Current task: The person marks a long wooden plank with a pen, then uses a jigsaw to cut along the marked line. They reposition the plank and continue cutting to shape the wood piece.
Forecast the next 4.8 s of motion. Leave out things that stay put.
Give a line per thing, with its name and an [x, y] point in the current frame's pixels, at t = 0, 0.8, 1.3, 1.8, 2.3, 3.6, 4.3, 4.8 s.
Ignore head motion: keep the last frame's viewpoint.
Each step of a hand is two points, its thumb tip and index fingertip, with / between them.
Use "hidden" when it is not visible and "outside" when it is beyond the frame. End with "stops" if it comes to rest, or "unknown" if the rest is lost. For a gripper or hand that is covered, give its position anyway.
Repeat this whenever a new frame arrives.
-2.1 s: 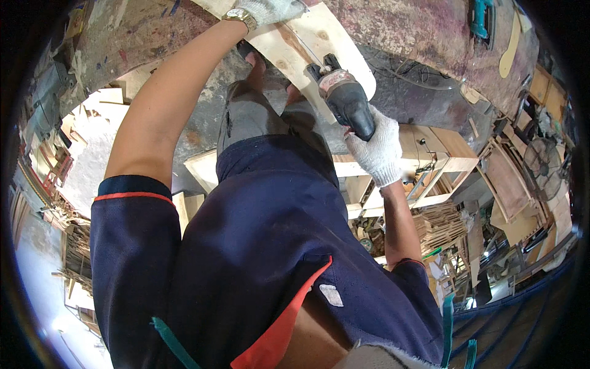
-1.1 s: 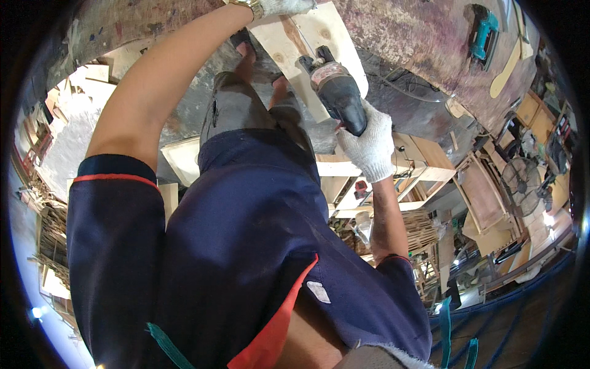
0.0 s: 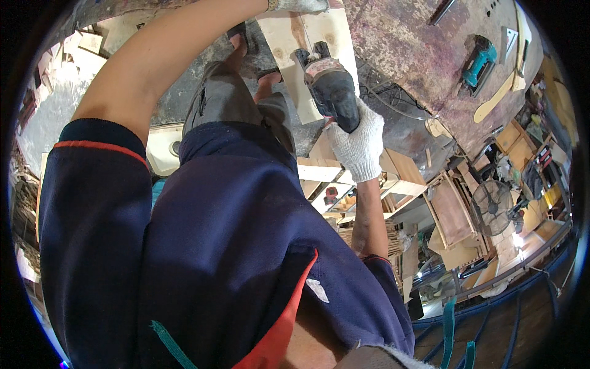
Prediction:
black jigsaw: [331, 87] [330, 80] [329, 79] [326, 104] [325, 103] [323, 98] stops
long wooden plank: [304, 35] [302, 29] [299, 22] [299, 36] [300, 37] [294, 28] [291, 26] hidden
left hand: [336, 4]/outside [335, 3]/outside outside outside stops
right hand: [333, 121]/[338, 108] [326, 117]/[337, 99] [327, 114]/[338, 97] [323, 140]/[331, 122] [322, 139]/[332, 119] [319, 135]/[328, 119] [318, 134]/[328, 116] [316, 132]/[332, 114]

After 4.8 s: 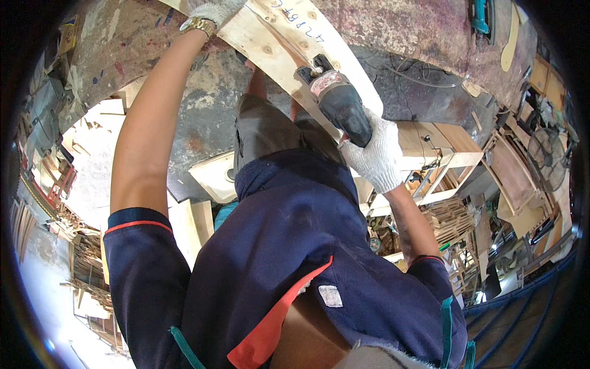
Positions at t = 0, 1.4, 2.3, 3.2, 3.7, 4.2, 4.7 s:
black jigsaw: [338, 101] [336, 93] [333, 95] [345, 113] [344, 110] [341, 108] [338, 107]
long wooden plank: hidden [285, 39] [283, 38] [291, 53] [291, 53] [288, 51] [286, 50]
right hand: [348, 135]/[358, 112] [346, 130]/[348, 115] [343, 133]/[345, 115] [356, 147]/[359, 131] [355, 145]/[357, 132] stops

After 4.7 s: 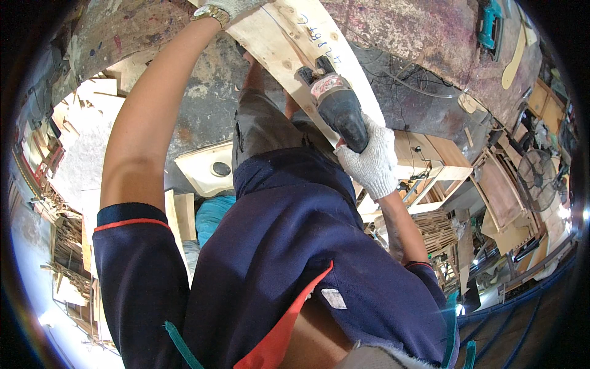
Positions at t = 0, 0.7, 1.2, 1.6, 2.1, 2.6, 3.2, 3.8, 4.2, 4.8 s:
black jigsaw: [336, 103] [335, 98] [334, 96] [332, 94] [330, 90] [329, 87] [332, 87] [331, 85] stops
right hand: [346, 142]/[348, 131] [342, 135]/[348, 117] [338, 137]/[349, 114] [336, 135]/[344, 114] [336, 130]/[341, 113] [336, 126]/[341, 110] [338, 126]/[343, 108] [339, 121]/[345, 104] [339, 120]/[346, 103] [340, 116]/[345, 100]

